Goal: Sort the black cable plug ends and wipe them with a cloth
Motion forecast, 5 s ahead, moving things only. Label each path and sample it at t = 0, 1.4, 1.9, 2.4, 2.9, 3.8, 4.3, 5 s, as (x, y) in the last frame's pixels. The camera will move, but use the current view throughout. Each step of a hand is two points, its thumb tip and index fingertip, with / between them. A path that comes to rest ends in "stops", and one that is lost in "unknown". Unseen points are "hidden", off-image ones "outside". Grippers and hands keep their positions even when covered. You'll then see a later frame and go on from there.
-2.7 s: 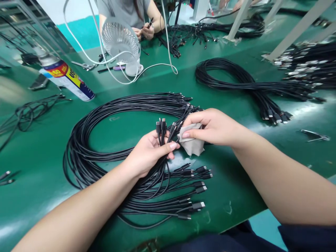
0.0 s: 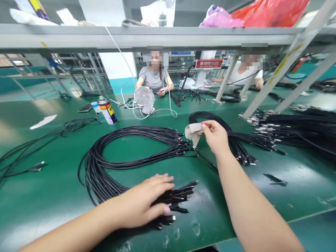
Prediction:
thin black tweezers: (209, 162) (209, 162) (223, 168) (229, 171) (185, 144) hidden hidden hidden
bunch of black cables: (150, 160) (148, 159) (138, 161) (136, 157) (135, 162) (138, 159) (152, 161) (155, 157)
left hand: (168, 213)/(177, 186) (149, 165)/(146, 161) (137, 164)/(134, 165) (134, 156)/(133, 160) (138, 168)/(135, 164) (133, 165)/(128, 167) (145, 172)/(143, 169) (152, 165)/(145, 173)
right hand: (201, 125)/(199, 125) (207, 146)/(210, 145) (210, 160)/(213, 159) (212, 153)/(213, 151) (184, 133)/(181, 131) (165, 147)/(164, 147) (183, 152)/(180, 153) (172, 130)/(166, 132)

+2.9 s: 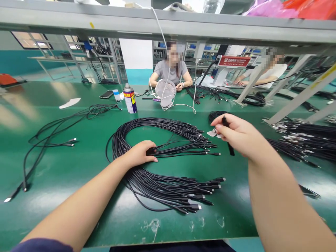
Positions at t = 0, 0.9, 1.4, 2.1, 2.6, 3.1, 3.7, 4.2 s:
thin black tweezers: (228, 137) hidden hidden hidden hidden hidden (206, 138) (209, 138)
bunch of black cables: (156, 150) (160, 148) (174, 152) (182, 148) (201, 149) (194, 152) stops
left hand: (159, 156)/(155, 152) (155, 152)/(150, 154) (168, 160)/(165, 158) (178, 155)/(170, 161) (207, 159)/(195, 161) (203, 153)/(198, 163) (202, 148)/(201, 161) (201, 153)/(201, 164)
right hand: (212, 128)/(207, 126) (187, 140)/(186, 140) (205, 147)/(202, 148) (203, 123)/(193, 125) (202, 130)/(192, 138) (193, 134)/(181, 141) (190, 141)/(187, 149) (192, 142)/(193, 149)

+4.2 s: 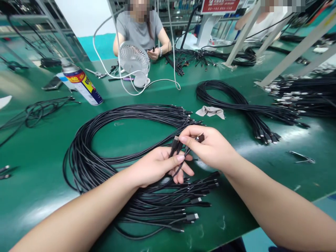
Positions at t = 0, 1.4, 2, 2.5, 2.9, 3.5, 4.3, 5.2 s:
thin black tweezers: (201, 139) (197, 139) (199, 147) (200, 148) (196, 147) (202, 141) (201, 142) (193, 133)
bunch of black cables: (177, 155) (175, 153) (176, 158) (175, 160) (175, 157) (175, 154) (172, 151) (165, 144)
left hand: (191, 155)/(192, 164) (188, 152)/(191, 160) (187, 161)/(197, 172) (188, 163)/(194, 177) (195, 159)/(193, 171) (193, 154)/(193, 162) (189, 150)/(188, 157) (175, 144)/(182, 151)
right hand: (177, 139)/(180, 147) (174, 141)/(178, 149) (175, 148)/(180, 154) (176, 146)/(177, 147) (172, 146)/(177, 151) (176, 144)/(187, 147) (177, 145)/(189, 152) (188, 134)/(181, 134)

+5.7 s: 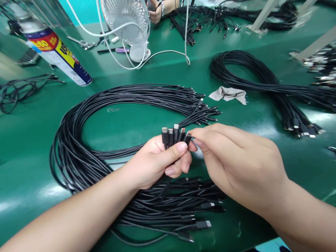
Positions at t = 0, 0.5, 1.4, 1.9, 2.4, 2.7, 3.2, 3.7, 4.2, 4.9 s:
thin black tweezers: (202, 142) (202, 144) (236, 145) (205, 145) (206, 144) (205, 138) (213, 142) (198, 135) (201, 142) (226, 151)
left hand: (191, 144)/(196, 152) (194, 143)/(194, 153) (195, 143)/(195, 153) (193, 143)/(196, 152) (194, 143)/(196, 151) (190, 138)/(192, 149) (189, 138)/(188, 157) (195, 143)/(182, 149) (195, 143)/(184, 143) (194, 144)/(184, 141)
right hand: (205, 142)/(191, 138) (205, 140)/(192, 136) (207, 141)/(192, 134) (206, 143)/(193, 139) (207, 142)/(193, 139) (205, 142)/(195, 142) (195, 145)/(194, 142) (204, 139)/(194, 137) (198, 143)/(188, 138) (200, 144)/(187, 134)

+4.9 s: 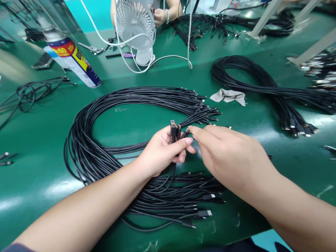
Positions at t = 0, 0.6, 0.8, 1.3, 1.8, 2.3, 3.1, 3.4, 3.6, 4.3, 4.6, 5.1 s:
thin black tweezers: (226, 146) (232, 144) (233, 145) (205, 138) (205, 138) (206, 138) (223, 122) (216, 124) (210, 132) (219, 125) (212, 133) (205, 134)
bunch of black cables: (176, 139) (177, 139) (176, 139) (175, 139) (176, 139) (176, 140) (178, 141) (178, 140) (181, 141) stops
left hand: (197, 139)/(188, 137) (196, 139)/(188, 137) (196, 138)/(185, 139) (197, 138)/(188, 139) (196, 138)/(187, 139) (198, 138)/(188, 139) (198, 142)/(188, 142) (199, 141)/(190, 143) (203, 145)/(195, 144) (198, 137)/(197, 143) (203, 144)/(200, 148) (197, 140)/(199, 144)
right hand: (202, 139)/(191, 131) (207, 139)/(191, 129) (209, 138)/(193, 127) (204, 138)/(189, 131) (204, 137)/(189, 130) (204, 138)/(190, 131) (202, 121)/(219, 137) (197, 132)/(197, 126) (189, 133)/(193, 140) (198, 127)/(197, 128) (191, 135)/(198, 143) (212, 138)/(200, 137)

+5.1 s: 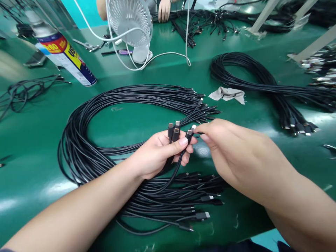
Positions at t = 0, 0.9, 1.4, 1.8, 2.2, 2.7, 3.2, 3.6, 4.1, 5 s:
thin black tweezers: (202, 134) (208, 141) (223, 143) (228, 143) (232, 143) (237, 144) (214, 136) (203, 128) (224, 124) (208, 124)
left hand: (194, 141)/(196, 144) (200, 148)/(190, 143) (198, 149)/(188, 146) (198, 149)/(187, 146) (199, 151)/(188, 147) (199, 148)/(189, 145) (198, 145)/(187, 142) (198, 146)/(191, 148) (199, 148)/(192, 148) (192, 138)/(188, 141)
right hand: (209, 138)/(197, 137) (201, 142)/(189, 136) (200, 140)/(190, 135) (202, 141)/(189, 134) (204, 141)/(189, 133) (205, 142)/(189, 132) (199, 135)/(191, 140) (188, 131)/(191, 140) (201, 124)/(201, 125) (193, 126)/(192, 132)

